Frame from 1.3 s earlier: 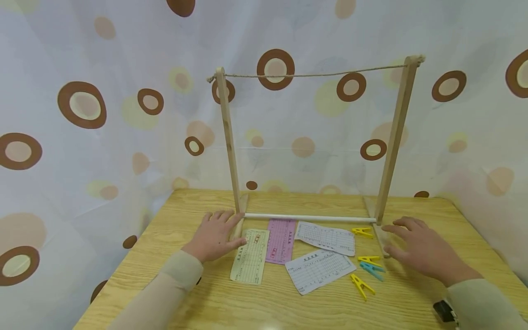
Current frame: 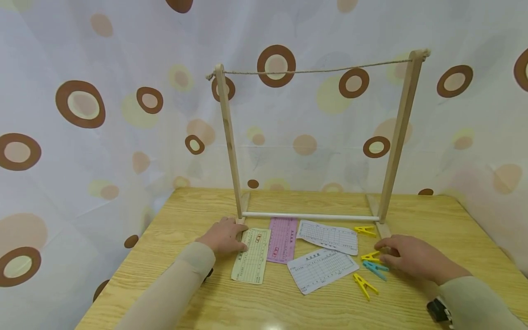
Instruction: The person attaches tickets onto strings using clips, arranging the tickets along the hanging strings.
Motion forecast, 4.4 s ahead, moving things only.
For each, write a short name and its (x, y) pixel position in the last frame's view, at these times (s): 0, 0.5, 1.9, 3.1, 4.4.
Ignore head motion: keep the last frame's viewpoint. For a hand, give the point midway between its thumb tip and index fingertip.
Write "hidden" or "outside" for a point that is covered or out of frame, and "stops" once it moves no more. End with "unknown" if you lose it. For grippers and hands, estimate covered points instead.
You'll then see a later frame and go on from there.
pale yellow ticket: (251, 256) (251, 254) (258, 240) (297, 192) (368, 130)
yellow clip: (371, 257) (371, 257) (380, 235) (387, 162) (403, 51)
left hand: (255, 235) (251, 242) (256, 224) (291, 182) (354, 123)
right hand: (377, 251) (379, 254) (381, 230) (393, 161) (415, 46)

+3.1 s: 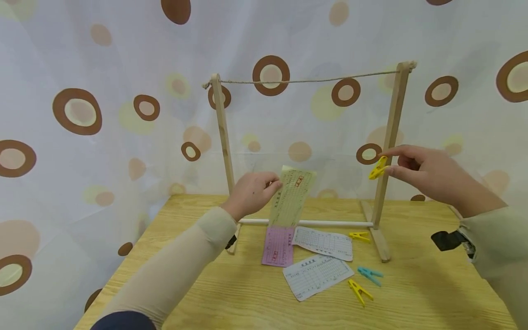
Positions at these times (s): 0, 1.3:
pale yellow ticket: (291, 197) (359, 137)
yellow clip: (379, 168) (390, 63)
left hand: (285, 187) (346, 130)
right hand: (384, 166) (402, 58)

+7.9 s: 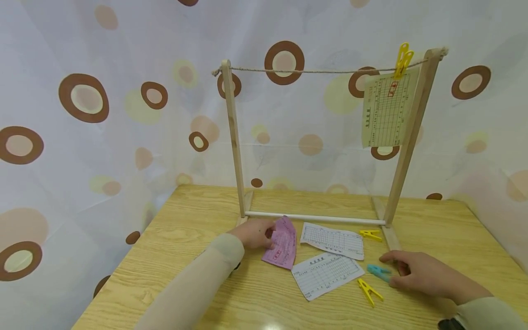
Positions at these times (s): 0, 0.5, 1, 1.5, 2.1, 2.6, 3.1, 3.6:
pink ticket: (282, 243) (284, 242) (287, 240) (290, 232) (295, 225) (298, 207) (311, 175) (318, 151)
blue clip: (379, 271) (378, 271) (382, 267) (389, 257) (387, 237) (390, 213) (388, 176) (381, 129)
left hand: (280, 239) (276, 243) (280, 240) (283, 230) (286, 226) (288, 210) (295, 184) (301, 163)
right hand: (384, 267) (384, 268) (388, 262) (389, 249) (388, 230) (397, 205) (395, 172) (388, 128)

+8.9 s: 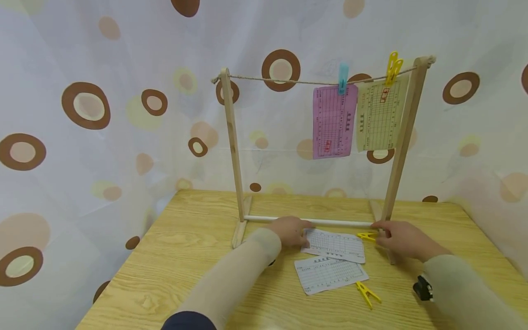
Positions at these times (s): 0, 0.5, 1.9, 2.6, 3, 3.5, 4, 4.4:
white ticket: (334, 246) (331, 245) (331, 228) (321, 206) (312, 190) (306, 174) (299, 151) (287, 132)
yellow clip: (367, 237) (368, 236) (371, 222) (364, 200) (364, 173) (350, 142) (325, 95) (313, 76)
left hand: (318, 233) (314, 237) (308, 225) (299, 213) (292, 204) (288, 192) (283, 175) (278, 160)
right hand: (374, 233) (375, 236) (371, 221) (369, 200) (373, 172) (361, 139) (337, 93) (326, 72)

